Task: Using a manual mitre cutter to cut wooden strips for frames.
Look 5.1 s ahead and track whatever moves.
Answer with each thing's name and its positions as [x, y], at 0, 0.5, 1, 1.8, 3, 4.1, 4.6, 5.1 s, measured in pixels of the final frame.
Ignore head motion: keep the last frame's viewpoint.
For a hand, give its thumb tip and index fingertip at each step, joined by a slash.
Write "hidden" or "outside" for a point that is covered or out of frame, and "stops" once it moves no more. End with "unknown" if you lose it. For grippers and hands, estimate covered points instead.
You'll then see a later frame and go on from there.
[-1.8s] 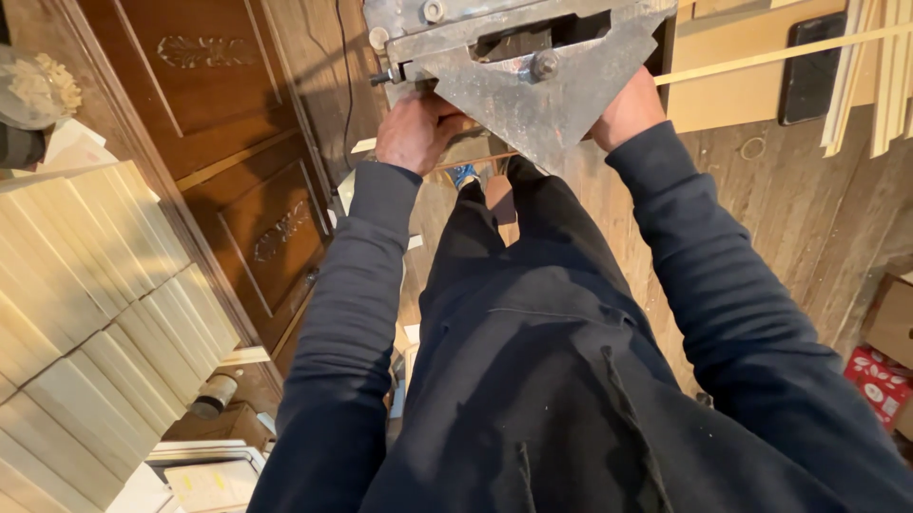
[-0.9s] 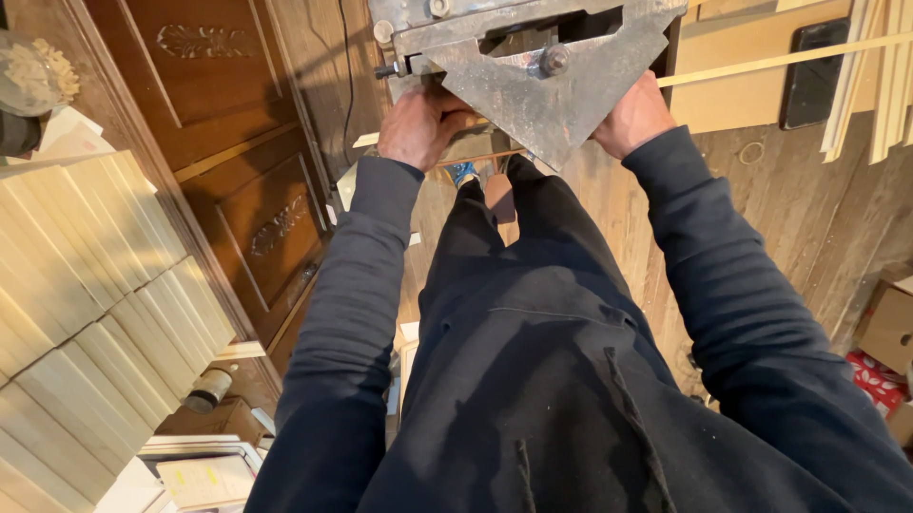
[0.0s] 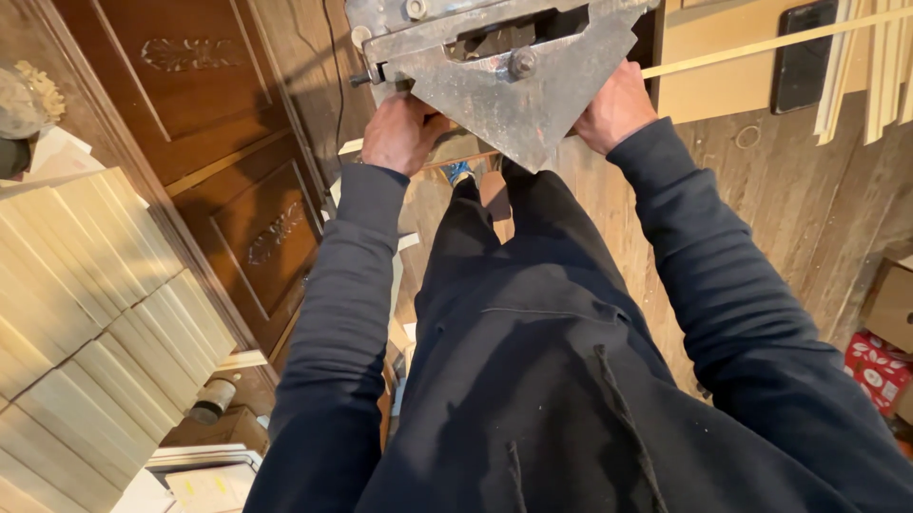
long wooden strip: [767, 46] [764, 45] [738, 54] [639, 69] [712, 37] [694, 51] [666, 57] [651, 61]
left hand: [445, 122]/[443, 114] [445, 121]/[445, 111] [446, 120]/[446, 112] [447, 119]/[445, 108] [436, 129]/[420, 121] [423, 135]/[431, 126] [428, 128]/[432, 114] [440, 123]/[430, 116]
right hand: [562, 105]/[561, 83] [555, 113]/[554, 82] [542, 114]/[549, 71] [549, 107]/[550, 82] [546, 105]/[553, 74] [552, 109]/[550, 87] [552, 110]/[549, 93] [546, 116]/[549, 87]

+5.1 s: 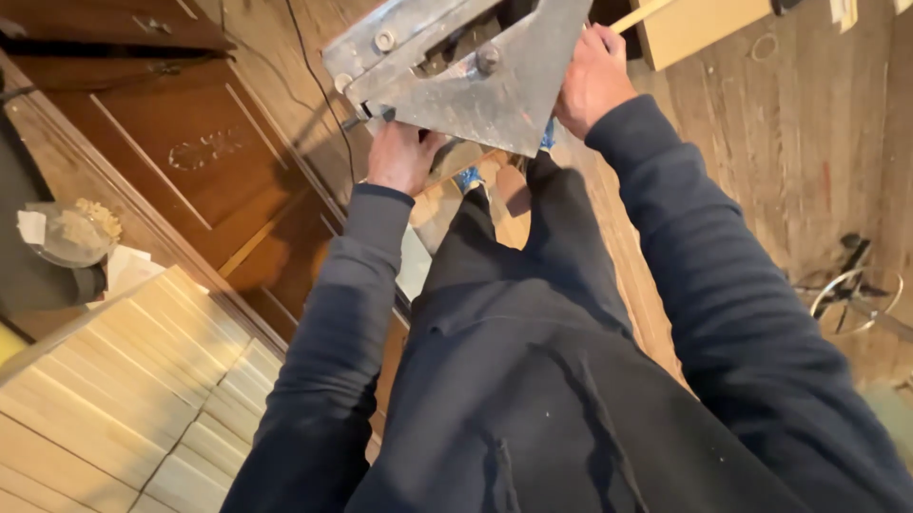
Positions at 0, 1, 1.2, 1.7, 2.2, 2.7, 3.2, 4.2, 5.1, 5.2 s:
long wooden strip: [642, 13] [690, 10] [687, 9] [707, 1] outside outside outside hidden [647, 9] [647, 11]
right hand: [545, 100]/[540, 71] [507, 118]/[496, 92] [508, 120]/[497, 93] [529, 113]/[519, 78] [552, 104]/[539, 85] [555, 102]/[542, 82] [545, 106]/[540, 71] [555, 94]/[559, 60] [533, 97]/[529, 70] [532, 98]/[530, 70]

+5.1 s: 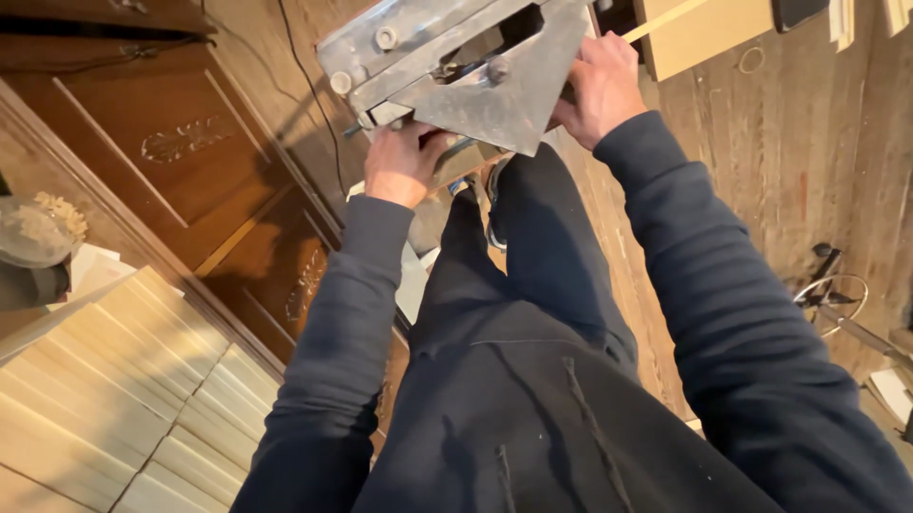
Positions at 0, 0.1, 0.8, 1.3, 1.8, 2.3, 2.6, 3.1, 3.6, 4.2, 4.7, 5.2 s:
long wooden strip: [668, 17] [668, 19] [649, 26] [646, 25] [670, 32] [687, 21] [701, 15] [686, 18] [680, 23] [668, 28] [704, 22] [742, 17]
left hand: [453, 135]/[446, 130] [452, 137]/[445, 129] [445, 137]/[447, 125] [451, 138]/[445, 128] [452, 138]/[447, 129] [454, 140]/[448, 132] [456, 143]/[448, 135] [437, 151]/[432, 142] [441, 150]/[434, 135] [439, 149]/[436, 139] [438, 153]/[436, 145] [438, 156]/[436, 147]
right hand: [547, 102]/[544, 75] [546, 103]/[545, 74] [547, 103]/[540, 76] [544, 110]/[555, 89] [551, 113]/[550, 91] [552, 108]/[546, 87] [553, 109]/[547, 81] [551, 104]/[547, 80] [551, 103]/[546, 76] [548, 101]/[547, 73] [557, 95]/[567, 58] [550, 114]/[544, 77]

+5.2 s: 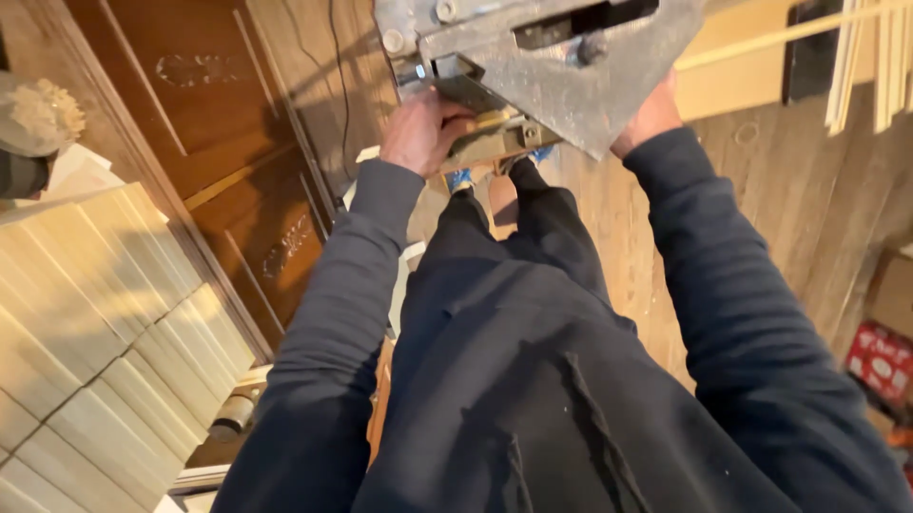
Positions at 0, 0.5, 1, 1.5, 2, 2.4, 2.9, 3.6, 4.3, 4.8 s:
long wooden strip: [785, 36] [798, 12] [794, 9] [799, 7] [796, 10] [801, 7] [800, 12] [805, 26] [804, 49] [794, 55]
right hand: [582, 102]/[583, 65] [597, 109]/[605, 70] [519, 135]/[535, 138] [510, 137]/[515, 152] [512, 138]/[534, 180] [539, 162]/[544, 183] [627, 116]/[632, 100] [595, 106]/[596, 60] [611, 77]/[624, 49] [614, 57]/[647, 28]

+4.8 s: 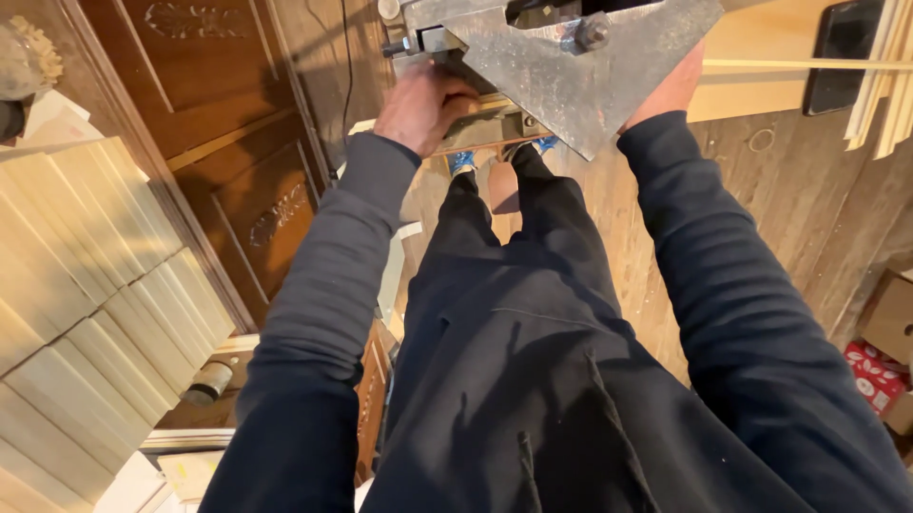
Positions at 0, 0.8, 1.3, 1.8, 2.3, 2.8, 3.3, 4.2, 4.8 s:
long wooden strip: [799, 64] [757, 66] [755, 67] [777, 64] [779, 62] [773, 64] [772, 67] [762, 73] [798, 75]
left hand: [471, 105]/[469, 99] [467, 99]/[471, 95] [469, 103]/[471, 93] [471, 104]/[470, 95] [470, 102]/[469, 95] [472, 101]/[468, 94] [472, 103]/[471, 95] [470, 102]/[469, 98] [430, 120]/[429, 111]
right hand: [615, 50]/[652, 23] [623, 46]/[647, 30] [638, 53]/[679, 30] [606, 61]/[620, 43] [608, 63]/[615, 52] [602, 64]/[612, 50] [605, 64]/[612, 57] [595, 62]/[619, 57] [641, 41]/[666, 31]

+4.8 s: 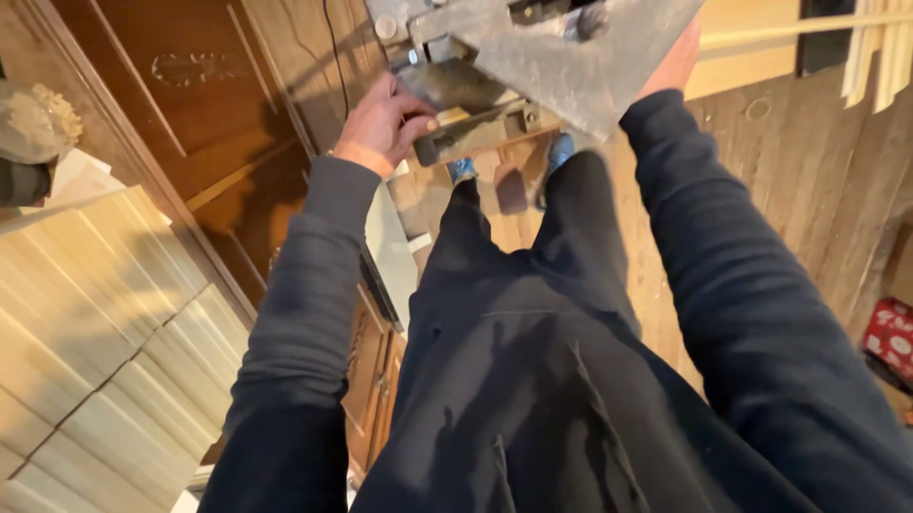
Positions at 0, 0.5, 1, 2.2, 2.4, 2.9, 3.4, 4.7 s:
long wooden strip: [792, 29] [771, 20] [747, 35] [755, 11] [755, 11] [755, 11] [755, 11] [882, 36]
bunch of short wooden pieces: [451, 117] [446, 215] [595, 289] [594, 270] [582, 250] [622, 230] outside hidden
short mitred wooden piece: hidden hidden hidden [578, 274] [526, 240] [608, 242] [653, 184] [636, 192]
left hand: [430, 123]/[428, 114] [436, 205]/[443, 193] [597, 297]/[593, 278] [557, 194]/[554, 221] [466, 185]/[505, 232] [632, 281]/[635, 270] [639, 220]/[643, 206] [623, 216]/[613, 203]
right hand: [627, 17]/[651, 4] [583, 55]/[604, 32] [613, 55]/[629, 30] [607, 285]/[604, 280] [611, 294]/[606, 289] [630, 286]/[617, 272] outside [780, 72]/[784, 63]

